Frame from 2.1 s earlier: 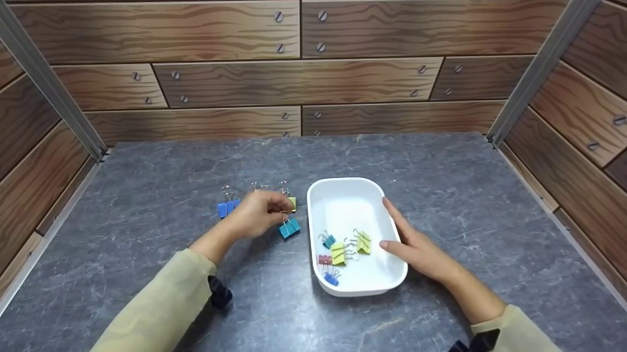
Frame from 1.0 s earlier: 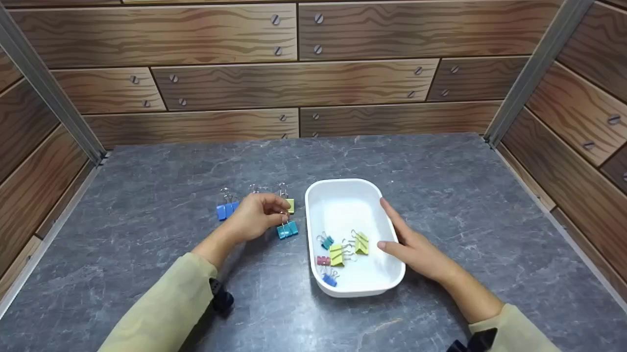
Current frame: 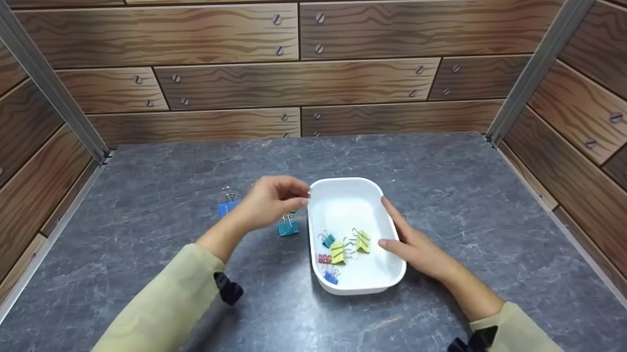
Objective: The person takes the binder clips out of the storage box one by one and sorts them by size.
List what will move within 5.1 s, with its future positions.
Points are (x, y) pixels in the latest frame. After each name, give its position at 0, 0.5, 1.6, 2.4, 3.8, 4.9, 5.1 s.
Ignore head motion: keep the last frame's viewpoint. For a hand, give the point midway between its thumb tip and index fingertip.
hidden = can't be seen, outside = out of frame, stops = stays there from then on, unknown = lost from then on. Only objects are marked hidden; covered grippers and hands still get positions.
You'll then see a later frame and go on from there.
medium yellow binder clip: (362, 242) (362, 242) (362, 242) (362, 242) (334, 198) (265, 206) (261, 211)
left hand: (319, 203) (360, 225) (366, 239) (366, 242) (343, 189) (276, 196) (272, 201)

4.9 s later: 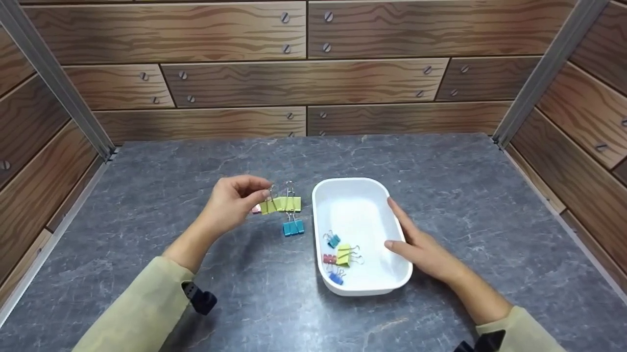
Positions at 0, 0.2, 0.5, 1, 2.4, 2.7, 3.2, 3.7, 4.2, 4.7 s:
medium yellow binder clip: (271, 205) (266, 211) (263, 218) (263, 223) (263, 231) stops
left hand: (282, 196) (278, 200) (276, 206) (276, 212) (275, 218) (276, 216) (303, 208) (357, 229) (369, 246) (368, 253)

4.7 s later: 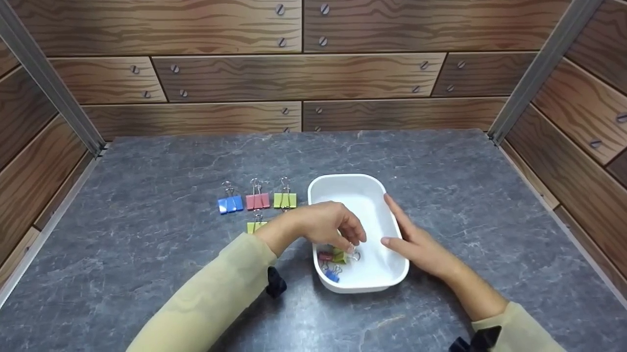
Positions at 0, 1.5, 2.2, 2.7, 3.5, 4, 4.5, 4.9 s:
medium yellow binder clip: (339, 255) (344, 252) (348, 234) (314, 210) (246, 214) (231, 219) (228, 226) (228, 227)
left hand: (364, 250) (366, 245) (366, 224) (331, 199) (261, 202) (246, 208) (242, 215) (242, 216)

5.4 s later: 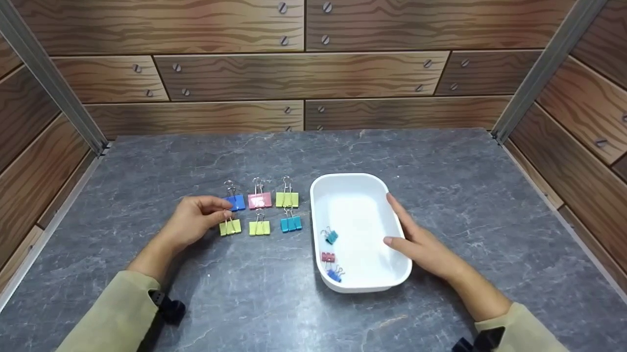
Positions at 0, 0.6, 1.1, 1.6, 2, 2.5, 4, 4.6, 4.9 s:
small blue binder clip: (334, 276) (334, 276) (334, 276) (334, 276) (334, 276) (334, 276) (345, 269) (340, 223) (319, 210)
left hand: (243, 216) (243, 205) (301, 208) (355, 236) (358, 255) (351, 269) (358, 263) (348, 217) (326, 204)

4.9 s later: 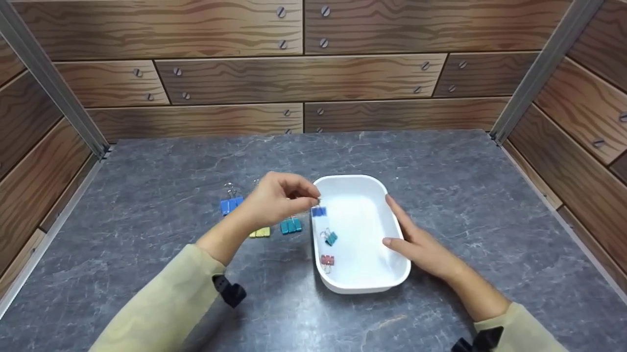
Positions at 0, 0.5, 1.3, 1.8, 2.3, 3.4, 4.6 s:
small blue binder clip: (318, 211) (292, 217) (289, 242) (292, 248) stops
left hand: (326, 205) (301, 212) (300, 235) (303, 241) (304, 243) (302, 237) (347, 236)

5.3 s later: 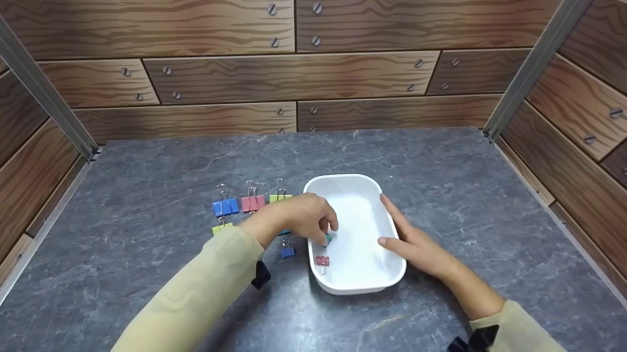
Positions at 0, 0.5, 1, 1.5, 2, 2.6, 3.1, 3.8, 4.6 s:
small teal binder clip: (327, 240) (327, 242) (331, 238) (336, 225) (311, 217) (268, 228) (258, 245) (255, 255) (254, 255)
left hand: (339, 241) (337, 237) (345, 231) (347, 221) (323, 212) (286, 223) (271, 240) (269, 249) (267, 248)

